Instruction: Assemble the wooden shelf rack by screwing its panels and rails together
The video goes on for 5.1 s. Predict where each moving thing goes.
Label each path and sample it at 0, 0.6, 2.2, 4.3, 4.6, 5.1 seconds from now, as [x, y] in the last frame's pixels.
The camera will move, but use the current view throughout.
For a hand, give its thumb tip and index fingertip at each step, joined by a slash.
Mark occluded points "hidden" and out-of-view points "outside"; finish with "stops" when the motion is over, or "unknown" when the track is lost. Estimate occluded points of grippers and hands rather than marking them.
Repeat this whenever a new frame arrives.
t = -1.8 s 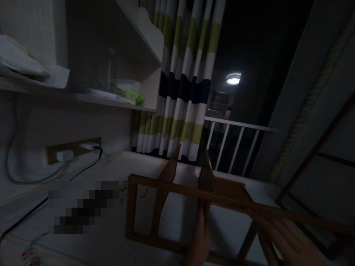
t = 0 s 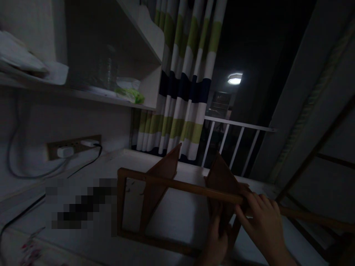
ladder-shaped wooden side frame: [227, 211] [215, 206] [209, 207] [205, 193] [186, 190] [170, 186]
wooden shelf panel: [222, 191] [218, 197] [218, 197] hidden [201, 197] [201, 197]
left hand: [227, 227]/[222, 204] [163, 192]/[167, 175] [145, 184]/[146, 186] [144, 180]/[145, 181] [143, 180]/[144, 182] [143, 181]/[149, 179]
right hand: [238, 203]/[240, 194] [234, 203]/[238, 195] [231, 201]/[229, 195] unknown

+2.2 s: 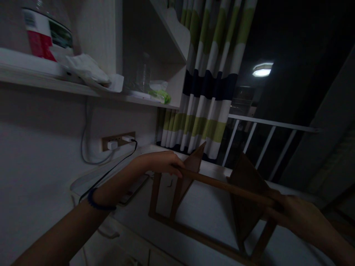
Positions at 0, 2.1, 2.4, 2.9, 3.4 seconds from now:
ladder-shaped wooden side frame: [244, 207] [241, 192] [222, 187] [205, 181] [203, 181]
wooden shelf panel: [247, 198] hidden [234, 196] stops
left hand: [182, 177]/[182, 179] [180, 173]/[180, 175] [180, 174]/[179, 175] [181, 174]/[184, 173] [178, 172]/[182, 172]

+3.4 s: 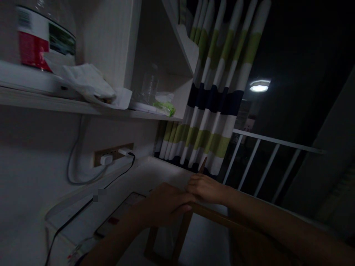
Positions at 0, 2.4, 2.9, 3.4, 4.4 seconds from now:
wooden shelf panel: [193, 198] [210, 152] [190, 168] [187, 178] [213, 195]
left hand: [191, 211]/[195, 209] [189, 187]/[185, 187] [189, 185]/[178, 195] [190, 184]/[179, 195] [202, 223]/[185, 212]

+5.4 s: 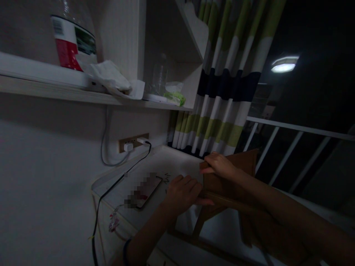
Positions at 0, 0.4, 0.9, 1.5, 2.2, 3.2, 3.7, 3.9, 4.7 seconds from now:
ladder-shaped wooden side frame: [241, 218] [244, 221] [249, 218] [258, 221] [249, 214] [247, 218] [246, 216] [247, 216] [250, 211]
wooden shelf panel: [226, 185] [222, 188] [224, 190] [225, 192] [225, 196] [230, 198] [227, 197] [228, 198] [223, 193]
left hand: [213, 200]/[197, 191] [215, 201]/[198, 190] [219, 200]/[201, 187] [206, 201]/[202, 192] [192, 231]/[194, 230] [178, 244]/[182, 239] [166, 207]/[167, 207] [169, 205]/[169, 201] [206, 192]/[212, 191]
right hand: [200, 174]/[207, 166] [197, 182]/[203, 172] [207, 183]/[210, 177] [214, 182]/[214, 180] [213, 182]/[213, 180] [213, 184]/[214, 182] stops

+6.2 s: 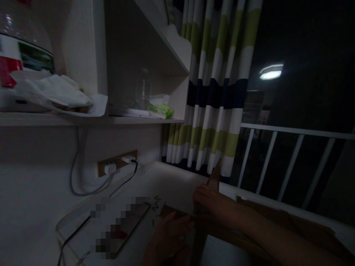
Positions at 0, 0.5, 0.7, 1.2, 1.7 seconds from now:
left hand: [186, 242]/[191, 242] [182, 218]/[187, 215] [184, 217]/[187, 216] [185, 220]/[188, 218] [193, 225]/[194, 230]

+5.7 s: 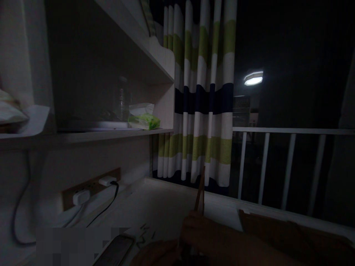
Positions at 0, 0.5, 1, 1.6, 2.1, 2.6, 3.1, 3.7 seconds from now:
wooden shelf panel: [199, 207] [197, 209] [198, 208] [199, 230] [195, 244] [193, 246] [191, 247] [187, 252]
right hand: outside/[183, 258] [187, 265]/[182, 263] [189, 265]/[172, 254] [196, 256]/[175, 235] outside/[188, 255] outside outside outside

